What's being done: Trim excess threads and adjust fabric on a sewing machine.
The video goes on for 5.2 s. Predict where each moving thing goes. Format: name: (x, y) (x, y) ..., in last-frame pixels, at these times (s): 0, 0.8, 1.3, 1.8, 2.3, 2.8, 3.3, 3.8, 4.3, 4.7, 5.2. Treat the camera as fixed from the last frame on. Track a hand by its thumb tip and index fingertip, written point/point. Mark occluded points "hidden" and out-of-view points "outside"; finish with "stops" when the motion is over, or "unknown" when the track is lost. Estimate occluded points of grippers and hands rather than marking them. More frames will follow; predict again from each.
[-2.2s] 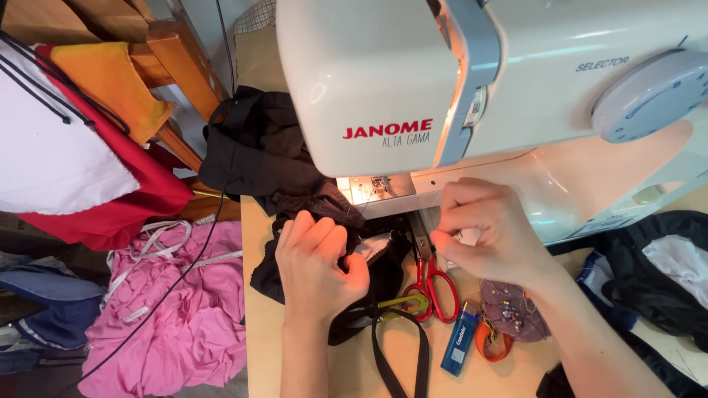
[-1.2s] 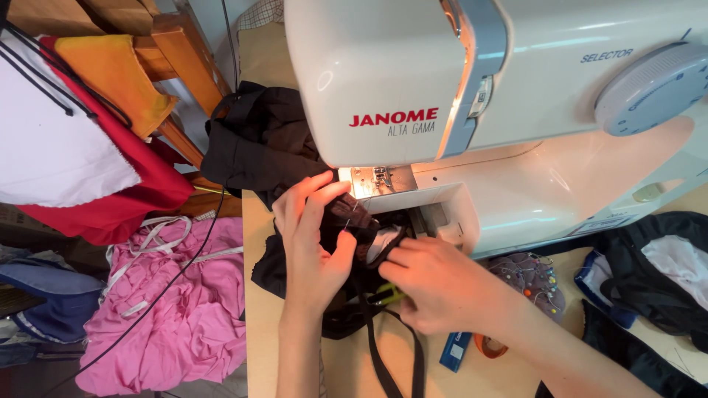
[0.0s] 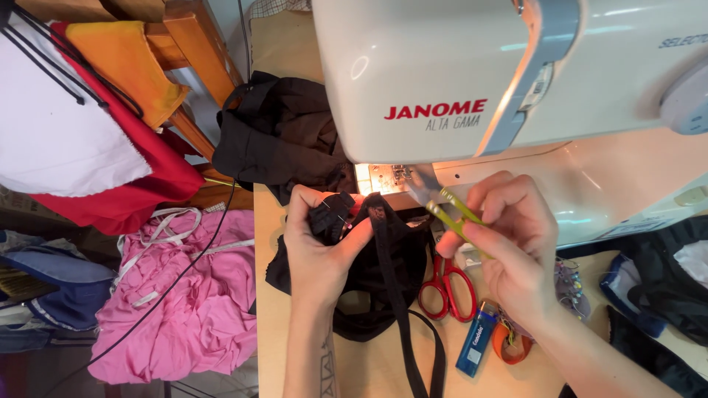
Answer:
black garment with straps and pale lining: (371, 260) (374, 259) (382, 264) (381, 264) (379, 258) (380, 265) (378, 265) (378, 267) (378, 264) (383, 267) (386, 268)
yellow-green thread snips: (442, 206) (427, 209) (446, 190) (430, 195) (453, 193) (440, 199) (448, 221) (453, 228) (456, 232) (457, 224) (437, 238)
pink-headed sewing pin: (337, 216) (372, 234) (382, 237) (381, 235) (393, 235) hidden hidden hidden hidden hidden hidden
left hand: (374, 217)/(333, 216) (396, 233)/(384, 204) (403, 243)/(403, 217) (408, 246)/(384, 218) (410, 250)/(385, 219) (381, 225)/(372, 220) (380, 222)/(365, 222) (402, 243)/(414, 218) (425, 245)/(417, 210) (403, 222)/(405, 200) (395, 215)/(388, 195)
right hand: (470, 229)/(491, 225) (422, 240)/(396, 220) (427, 217)/(413, 224) (424, 222)/(412, 241) (426, 223)/(421, 222) (417, 229)/(414, 224) (436, 224)/(439, 186) (414, 242)/(426, 226) (426, 224)/(441, 238) (422, 220)/(435, 234) (422, 233)/(437, 256)

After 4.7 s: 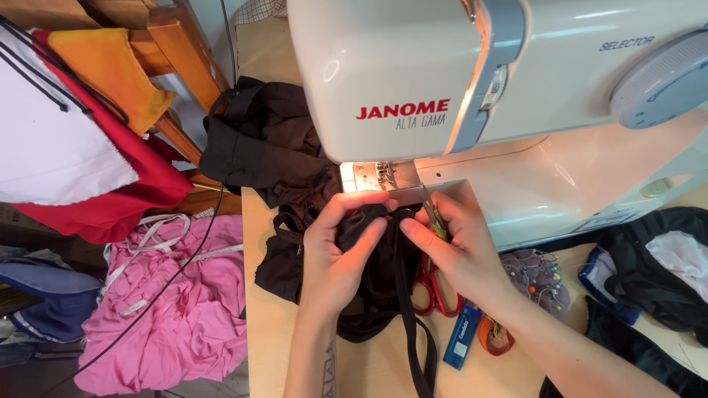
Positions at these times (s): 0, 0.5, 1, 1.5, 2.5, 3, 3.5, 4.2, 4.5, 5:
black garment with straps and pale lining: (367, 263) (370, 264) (379, 253) (382, 251) (378, 255) (376, 268) (377, 263) (386, 273) (387, 272) (377, 267)
yellow-green thread snips: (436, 219) (417, 233) (412, 220) (413, 219) (445, 218) (434, 245) (445, 229) (507, 244) (495, 254) (455, 227)
pink-headed sewing pin: hidden hidden hidden hidden hidden (385, 217) (399, 220) hidden hidden hidden
left hand: (385, 218)/(386, 197) (379, 212)/(370, 192) (396, 215)/(396, 204) (401, 216)/(406, 210) (417, 240)/(388, 212) (385, 225)/(379, 211) (377, 214)/(373, 203) (386, 219)/(364, 224) (384, 218)/(362, 223) (378, 215)/(361, 219)
right hand: (405, 217)/(418, 230) (404, 229)/(420, 251) (405, 224)/(418, 248) (406, 223)/(422, 248) (413, 214)/(411, 216) (391, 242)/(408, 239) (418, 223)/(438, 236) (506, 263)/(545, 264) (508, 274)/(524, 267) (436, 225)/(414, 244)

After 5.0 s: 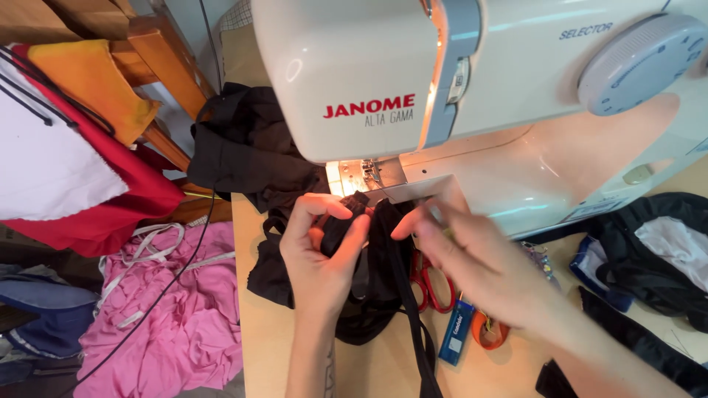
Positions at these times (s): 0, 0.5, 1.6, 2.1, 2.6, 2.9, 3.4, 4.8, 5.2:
black garment with straps and pale lining: (365, 268) (363, 253) (374, 264) (373, 264) (378, 265) (380, 263) (375, 270) (380, 266) (383, 268)
yellow-green thread snips: (440, 224) (407, 223) (433, 214) hidden hidden hidden (444, 245) (457, 201) (460, 196)
left hand: (364, 216)/(346, 221) (382, 221)/(375, 221) (385, 224)/(383, 228) (367, 217)/(359, 206) (381, 227)/(372, 217) (385, 229)/(377, 221) (386, 224)/(364, 228) (384, 225)/(383, 226) (396, 234)/(390, 241)
right hand: (421, 223)/(401, 243) (403, 229)/(430, 255) (400, 215)/(403, 217) (422, 217)/(413, 243) (408, 227)/(401, 223) (413, 225)/(414, 236) (388, 252)/(414, 237) (405, 223)/(397, 199) (417, 204)/(424, 223)

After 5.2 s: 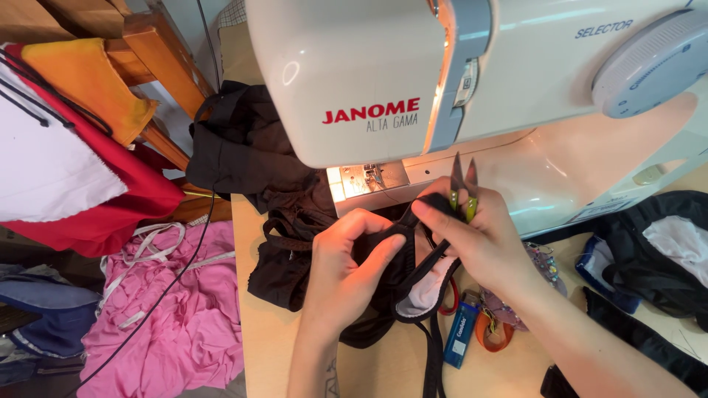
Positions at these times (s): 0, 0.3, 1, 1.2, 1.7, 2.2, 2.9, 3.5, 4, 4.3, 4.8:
black garment with straps and pale lining: (385, 271) (382, 274) (382, 272) (383, 271) (382, 271) (382, 271) (351, 266) (349, 264) (377, 266) (382, 276) (383, 277)
yellow-green thread snips: (464, 197) (459, 198) (447, 208) (445, 206) (445, 207) (455, 195) (420, 226) (425, 238) (436, 238) (451, 230) (448, 229)
left hand: (398, 236)/(392, 243) (398, 235)/(393, 240) (394, 236)/(383, 248) (382, 227)/(390, 235) (392, 233)/(389, 237) (384, 227)/(385, 233) (295, 243)/(278, 225) (294, 232)/(294, 205) (344, 291)/(341, 262) (347, 301)/(343, 267) (397, 240)/(373, 215)
right hand: (419, 205)/(426, 224) (419, 204)/(425, 224) (409, 233)/(410, 220) (411, 227)/(416, 217) (407, 227)/(410, 236) (423, 196)/(400, 202) (417, 234)/(429, 237) (396, 256)/(385, 216) (400, 230)/(385, 189) (398, 232)/(399, 223) (391, 240)/(407, 234)

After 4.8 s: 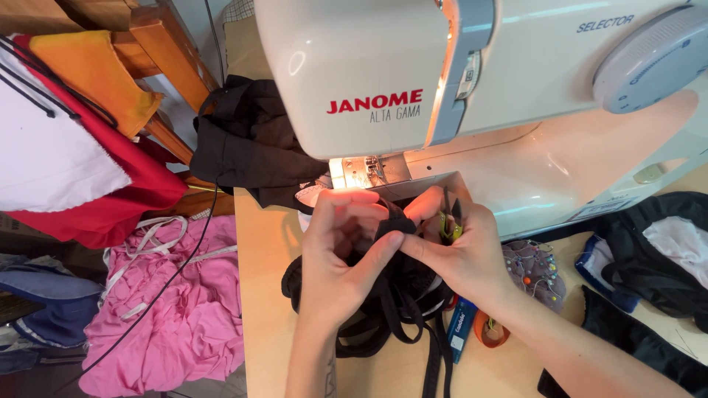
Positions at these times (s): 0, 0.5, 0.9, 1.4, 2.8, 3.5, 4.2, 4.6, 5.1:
black garment with straps and pale lining: (385, 271) (383, 270) (391, 275) (398, 278) (389, 273) (376, 277) (368, 279) (376, 294) (376, 289)
yellow-green thread snips: (450, 224) (449, 223) (463, 233) (471, 228) (449, 216) (425, 233) (434, 226) (419, 245) (419, 240)
left hand: (399, 234)/(376, 209) (379, 227)/(365, 187) (381, 244)/(395, 260) (402, 256)/(405, 264) (395, 237)/(365, 166) (321, 205)/(315, 198) (308, 203)/(296, 202) (365, 217)/(360, 215) (339, 207)/(324, 205)
right hand: (393, 235)/(409, 229) (404, 229)/(405, 219) (412, 237)/(414, 229) (421, 228)/(436, 227) (403, 228)/(397, 213) (380, 254)/(396, 257) (391, 226)/(391, 236) (373, 273)/(369, 269) (384, 264)/(372, 285)

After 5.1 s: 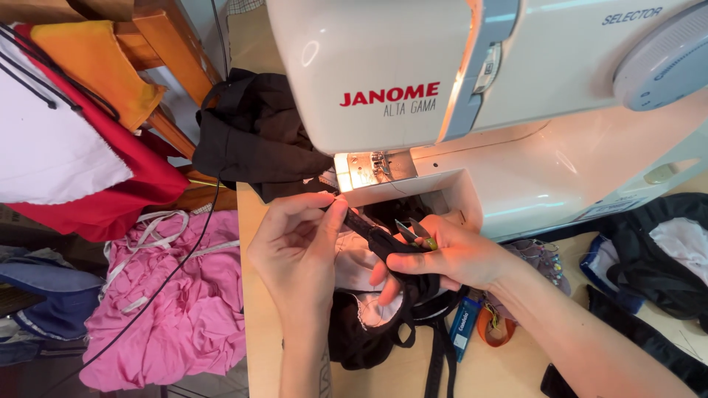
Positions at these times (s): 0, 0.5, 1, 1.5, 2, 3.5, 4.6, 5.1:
black garment with straps and pale lining: (378, 287) (375, 281) (364, 274) (364, 276) (366, 270) (374, 273) stops
yellow-green thread snips: (423, 238) (422, 231) (454, 204) (453, 202) (459, 199) (475, 188) (466, 196) (467, 204)
left hand: (342, 204)/(327, 201) (313, 196)/(293, 195) (312, 193)/(293, 189) (283, 257)/(311, 212) (385, 276)/(364, 232) (420, 261)/(411, 236) (398, 228)/(396, 207) (390, 223)/(391, 223)
right hand: (386, 262)/(374, 283) (387, 239)/(372, 239) (410, 204)/(398, 207) (428, 189)/(399, 214) (440, 185)/(407, 202) (436, 184)/(413, 184) (433, 189)/(414, 195) (421, 205)/(415, 203)

